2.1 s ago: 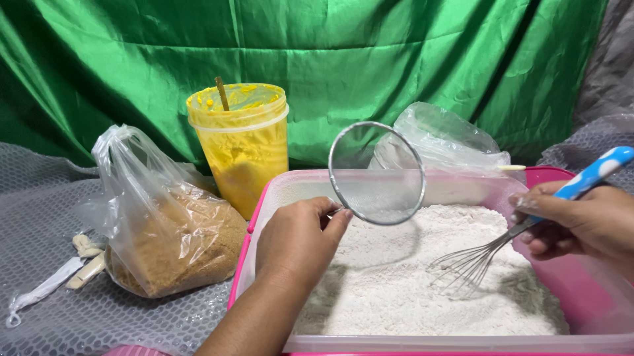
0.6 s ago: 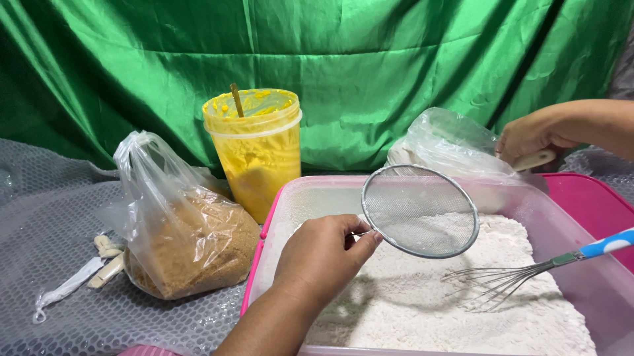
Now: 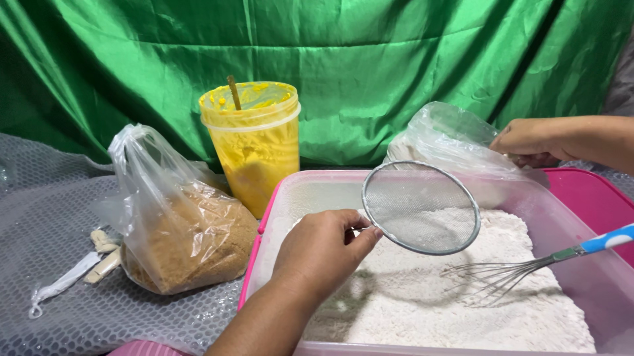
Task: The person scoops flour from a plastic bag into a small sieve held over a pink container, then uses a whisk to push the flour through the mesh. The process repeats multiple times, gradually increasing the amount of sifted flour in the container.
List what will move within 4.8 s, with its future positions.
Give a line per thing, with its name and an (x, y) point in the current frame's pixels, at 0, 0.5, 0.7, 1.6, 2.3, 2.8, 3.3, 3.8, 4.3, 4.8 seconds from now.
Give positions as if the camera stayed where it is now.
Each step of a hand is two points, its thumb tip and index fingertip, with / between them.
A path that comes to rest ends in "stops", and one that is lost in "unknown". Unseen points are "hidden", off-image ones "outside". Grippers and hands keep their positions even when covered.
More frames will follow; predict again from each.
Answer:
whisk with blue and white handle: (557, 257) (557, 257) (557, 257) (557, 257) (557, 257) (557, 257) (557, 257) (557, 257) (557, 257) (537, 216)
cream plastic spoon: (487, 151) (498, 152) (496, 150) (511, 152) (473, 168) (464, 196) (475, 171) (507, 145) (528, 168) (528, 168)
left hand: (379, 234)/(367, 233) (380, 235)/(369, 235) (379, 236)/(368, 236) (380, 238)/(368, 235) (378, 241)/(367, 247) stops
right hand: (500, 152)/(501, 164) (503, 154)/(522, 159) (504, 151)/(526, 156) (539, 142)/(544, 158) (519, 160)/(521, 171) (504, 215)/(528, 208) (525, 200)/(545, 199) (544, 158)/(559, 151) (569, 187)/(586, 170) (582, 164)/(572, 160)

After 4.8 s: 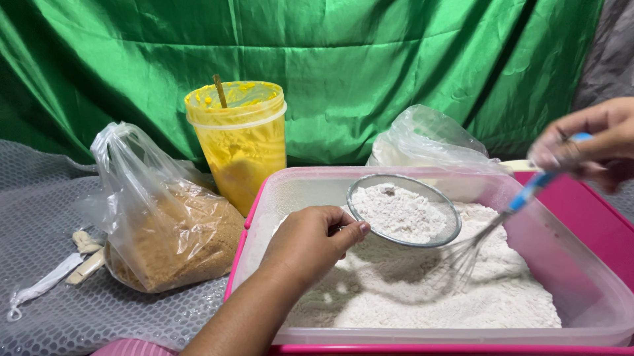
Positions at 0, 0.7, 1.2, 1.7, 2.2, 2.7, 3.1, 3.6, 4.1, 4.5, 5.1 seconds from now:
whisk with blue and white handle: (510, 210) (536, 185) (500, 146) (490, 156) (491, 160) (500, 167) (483, 167) (474, 160) (471, 161) (479, 165) (506, 195)
right hand: (558, 162)/(549, 159) (546, 158)/(540, 172) (518, 127)/(513, 139) (508, 128)/(500, 147) (502, 133)/(498, 149) (512, 135)/(508, 150) (500, 146)/(494, 158) (500, 144)/(491, 157) (500, 145)/(492, 158) (505, 150)/(498, 162) (507, 188)/(491, 197)

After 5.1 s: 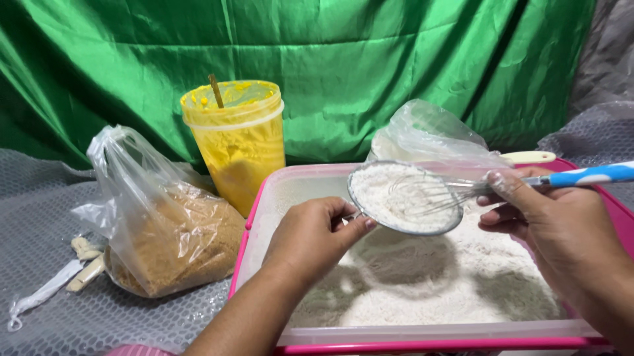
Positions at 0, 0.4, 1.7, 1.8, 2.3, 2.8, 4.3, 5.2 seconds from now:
whisk with blue and white handle: (510, 184) (511, 187) (506, 172) (511, 173) (509, 163) (509, 165) (501, 165) (511, 155)
right hand: (505, 178)/(489, 189) (496, 183)/(481, 193) (498, 169)/(486, 180) (510, 160)/(500, 174) (500, 149)/(496, 164) (501, 153)/(495, 164) (493, 160)/(480, 171) (502, 143)/(495, 152)

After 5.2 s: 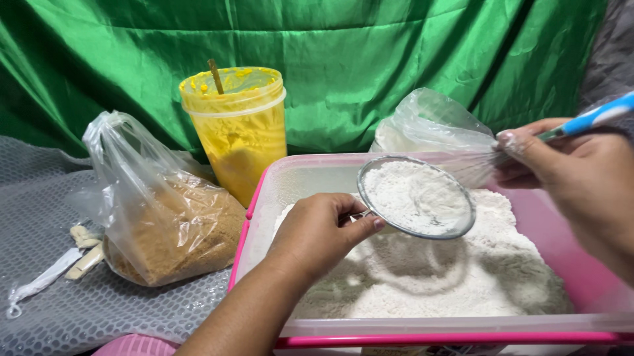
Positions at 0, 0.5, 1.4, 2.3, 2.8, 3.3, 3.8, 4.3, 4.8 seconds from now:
whisk with blue and white handle: (520, 147) (529, 147) (515, 143) (515, 144) (511, 145) (510, 145) (507, 140) (527, 144) (534, 141)
right hand: (511, 134)/(504, 144) (519, 130)/(515, 144) (502, 136)/(494, 149) (501, 138)/(490, 153) (503, 140)/(490, 152) (498, 141)/(486, 155) (496, 136)/(483, 148) (519, 132)/(511, 147) (519, 137)/(511, 151)

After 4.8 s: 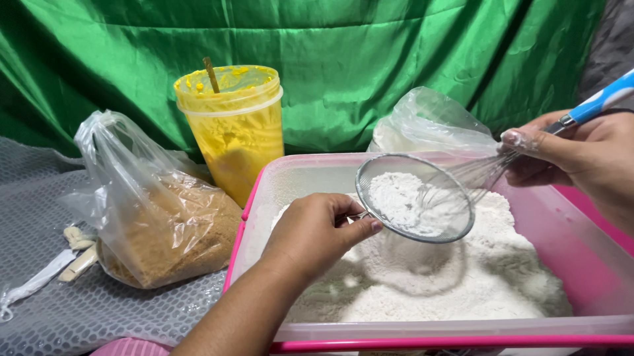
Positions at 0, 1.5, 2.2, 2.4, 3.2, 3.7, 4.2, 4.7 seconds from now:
small metal mesh sieve: (415, 198) (422, 205) (413, 192) (413, 195) (413, 197) (410, 194) (391, 169) (383, 161)
whisk with blue and white handle: (530, 140) (523, 137) (521, 147) (528, 141) (523, 143) (515, 148) (586, 115) (468, 187)
left hand: (380, 228)/(362, 223) (383, 233)/(364, 230) (379, 223)/(359, 220) (379, 227)/(358, 223) (380, 228)/(359, 223) (380, 225)/(359, 219) (363, 207)/(344, 205) (360, 199)/(339, 201)
right hand: (516, 136)/(507, 150) (509, 135)/(499, 144) (516, 139)/(511, 152) (523, 131)/(514, 143) (507, 142)/(496, 153) (500, 142)/(488, 156) (596, 109)/(581, 123) (454, 185)/(445, 204)

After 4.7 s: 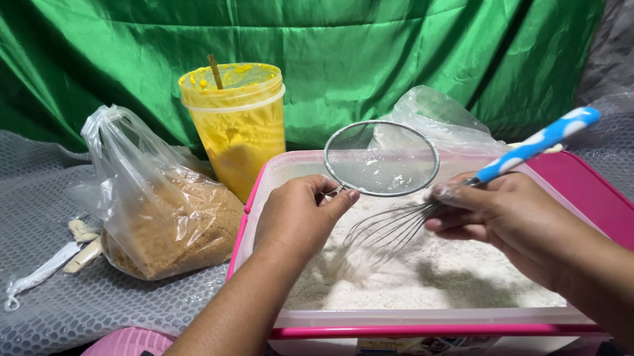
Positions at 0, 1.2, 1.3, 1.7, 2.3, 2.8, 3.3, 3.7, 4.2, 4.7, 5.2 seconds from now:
small metal mesh sieve: (381, 158) (372, 158) (373, 158) (380, 162) (399, 174) (402, 176) (403, 181) (409, 178) stops
whisk with blue and white handle: (466, 185) (530, 174) (521, 177) (509, 189) (524, 198) (538, 221) stops
cream plastic spoon: (515, 146) (515, 146) (515, 146) (515, 146) (515, 146) (515, 146) (515, 146) (497, 143) (479, 125) (453, 126) (459, 133)
left hand: (358, 196)/(337, 198) (351, 197)/(329, 199) (351, 197)/(331, 199) (357, 200)/(336, 201) (368, 208)/(347, 205) (370, 211)/(350, 207) (369, 215)/(351, 211) (372, 214)/(355, 213) stops
right hand: (452, 182)/(442, 201) (510, 174)/(502, 185) (499, 180)/(486, 191) (490, 192)/(482, 202) (545, 165)/(542, 177) (594, 142)/(591, 138) (507, 137)/(512, 131) (509, 146)/(501, 150) (500, 134)/(488, 128) (475, 132)/(471, 129) (465, 139)/(460, 140)

